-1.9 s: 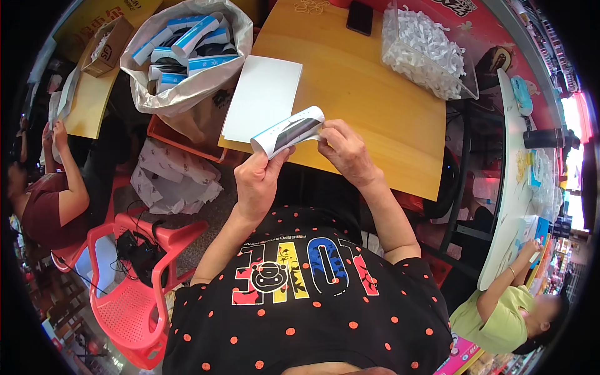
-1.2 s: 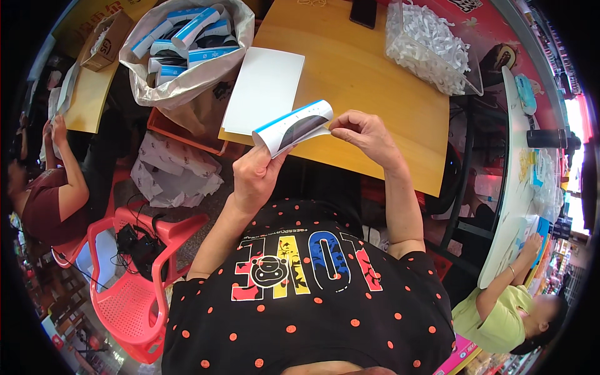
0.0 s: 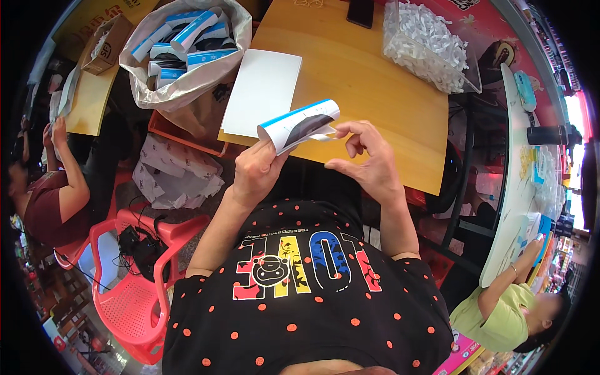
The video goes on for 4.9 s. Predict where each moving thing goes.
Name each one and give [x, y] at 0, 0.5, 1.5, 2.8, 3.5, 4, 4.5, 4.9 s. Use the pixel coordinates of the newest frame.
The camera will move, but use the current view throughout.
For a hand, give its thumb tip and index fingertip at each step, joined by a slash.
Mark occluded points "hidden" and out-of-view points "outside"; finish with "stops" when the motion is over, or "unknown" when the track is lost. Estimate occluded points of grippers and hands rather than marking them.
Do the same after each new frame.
printed umbrella paper sleeve: [298, 126] [301, 124] [295, 115] [302, 125] [148, 31] [153, 35] hidden hidden
printed umbrella paper sleeve: [262, 92] [262, 92] [262, 92] [262, 92] [262, 92] [262, 92] [264, 94] [256, 148]
white adhesive backing strip: [322, 135] [277, 216] hidden hidden hidden hidden hidden hidden
left hand: [290, 146]/[291, 131] [291, 143]/[290, 131] [273, 120]/[282, 115] [273, 123]/[285, 128] [138, 57]/[139, 57] [208, 143]/[210, 135] [224, 151]/[227, 143] [207, 137]/[235, 129]
right hand: [333, 156]/[339, 135] [330, 194]/[324, 192] [334, 115]/[338, 116] [328, 123]/[321, 123] [339, 127]/[330, 126] [294, 138]/[297, 112] [285, 138]/[278, 127] [303, 161]/[294, 154]

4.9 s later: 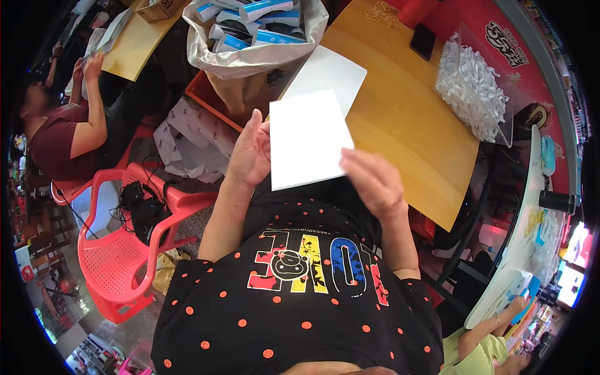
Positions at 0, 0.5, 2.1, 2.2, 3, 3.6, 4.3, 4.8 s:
printed umbrella paper sleeve: [308, 140] [322, 151] [326, 143] [326, 143] [326, 144] [323, 146] [326, 144] [318, 139]
left hand: [260, 114]/[289, 115] [295, 155]/[316, 153] [310, 153]/[315, 150] [310, 153]/[315, 150] [306, 146]/[316, 146] [304, 145]/[312, 147] [312, 149]/[321, 146] [306, 146]/[313, 143]
right hand: [353, 165]/[349, 156] [369, 155]/[366, 153] [360, 145]/[360, 142] [359, 145]/[359, 142] [358, 146]/[360, 148] [351, 147]/[346, 145] [354, 145]/[348, 143] [352, 149]/[356, 137]

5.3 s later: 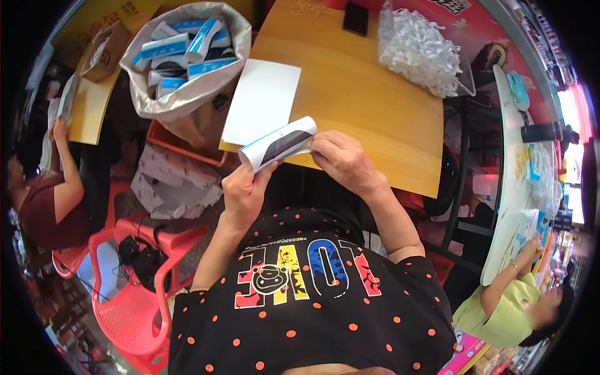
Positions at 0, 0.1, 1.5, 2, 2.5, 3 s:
printed umbrella paper sleeve: [278, 144] [281, 141] [289, 139] [291, 145] [283, 137] [291, 139]
left hand: [269, 162]/[272, 149] [275, 160]/[276, 147] [285, 157]/[283, 144] [285, 164]/[284, 152] [277, 158]/[275, 145] [284, 161]/[284, 147]
right hand: [317, 153]/[318, 148] [317, 152]/[319, 147] [329, 139]/[329, 138] [318, 143]/[319, 146] [334, 138]/[332, 139] [323, 141]/[324, 144]

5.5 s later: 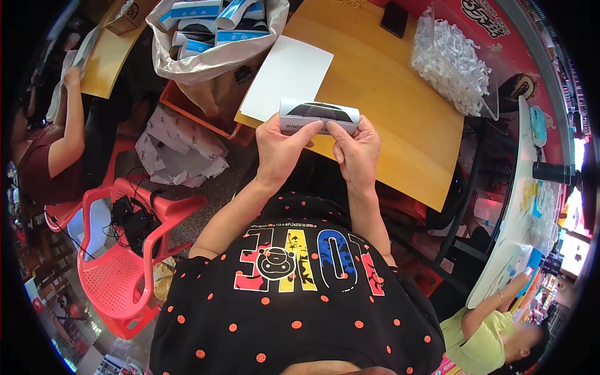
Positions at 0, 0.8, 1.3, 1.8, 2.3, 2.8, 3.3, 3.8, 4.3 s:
printed umbrella paper sleeve: [319, 117] [456, 63] hidden hidden hidden outside [140, 40] [149, 52] [156, 63]
large brown sack with white lining: [219, 49] [219, 49] [219, 49] [219, 49] [219, 49] [219, 49] [223, 35] [216, 41] [217, 41]
left hand: [317, 123]/[312, 117] [251, 111]/[274, 109] [252, 144]/[262, 142] [252, 159]/[261, 158] [249, 155]/[256, 153] [187, 101]/[191, 100] [158, 56]/[157, 61] [155, 61]/[157, 66] [147, 58]/[148, 55]
right hand: [332, 124]/[337, 115] [464, 88]/[452, 98] [460, 42]/[459, 48] [450, 28]/[455, 28] [450, 20]/[450, 20] outside [184, 23]/[179, 21] [173, 56]/[177, 52] [181, 62]/[184, 61]

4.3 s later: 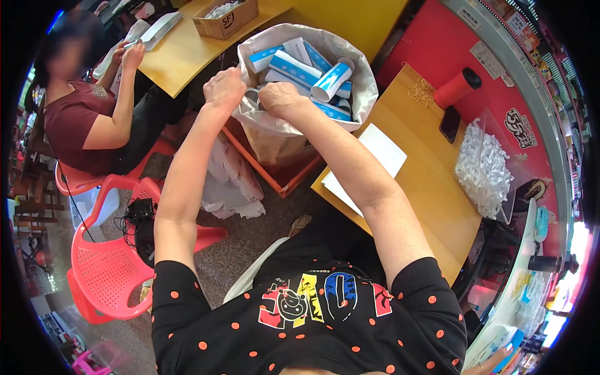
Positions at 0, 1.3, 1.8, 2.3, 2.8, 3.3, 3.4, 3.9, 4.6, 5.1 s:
printed umbrella paper sleeve: [253, 97] [254, 80] [254, 80] [254, 80] [254, 80] [254, 80] [254, 80] hidden hidden hidden
large brown sack with white lining: [302, 96] [291, 97] [287, 96] [289, 96] [289, 100] [292, 92] [292, 90] [291, 98] [293, 102] [297, 93]
left hand: [236, 82]/[236, 78] [228, 76]/[226, 79] [230, 82]/[226, 82] [226, 55]/[238, 72] [212, 61]/[203, 66] [210, 61]/[217, 64] [218, 86]/[224, 88] [238, 88]/[235, 87] [226, 92]/[216, 92] [247, 94]/[235, 77]
right hand: [267, 102]/[268, 102] [360, 87]/[359, 85] [350, 75]/[352, 85] [345, 68]/[342, 76] [375, 82]/[375, 79] [372, 72]/[368, 75] [376, 85]/[368, 87] [359, 92]/[364, 95] [371, 87]/[372, 88] [357, 63]/[372, 54]

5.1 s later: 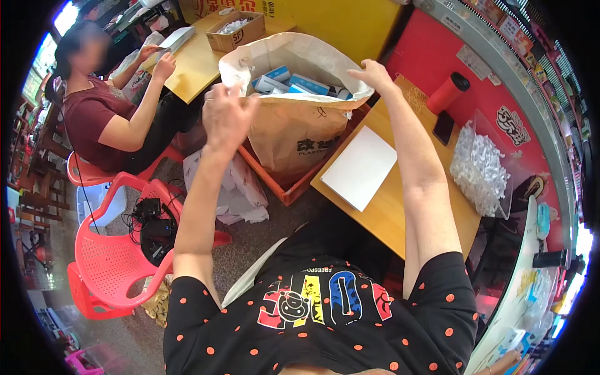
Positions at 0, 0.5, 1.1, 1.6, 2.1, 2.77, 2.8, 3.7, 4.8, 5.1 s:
white paper sleeve sheet: [360, 167] [360, 167] [360, 167] [360, 167] [360, 167] [360, 167] [360, 167] [360, 167] [344, 232] [371, 239]
large brown sack with white lining: [296, 101] [288, 100] [286, 105] [298, 103] [291, 103] [286, 94] [291, 93] [289, 106] stops
left hand: [252, 99]/[242, 84] [261, 127]/[254, 126] [231, 127]/[234, 115] [252, 109]/[253, 104] [232, 110]/[230, 112] [222, 89]/[224, 91] [223, 88]/[224, 90] [271, 198]/[268, 187] [329, 211]/[336, 197] [357, 234]/[373, 232]
right hand: [349, 73]/[363, 66] [356, 55]/[365, 52] [350, 47]/[349, 49] [362, 53]/[366, 57] [366, 53]/[365, 55] [362, 33]/[364, 35] [365, 33]/[365, 35] [356, 216]/[367, 195] [374, 267]/[377, 261] [404, 253]/[404, 250]

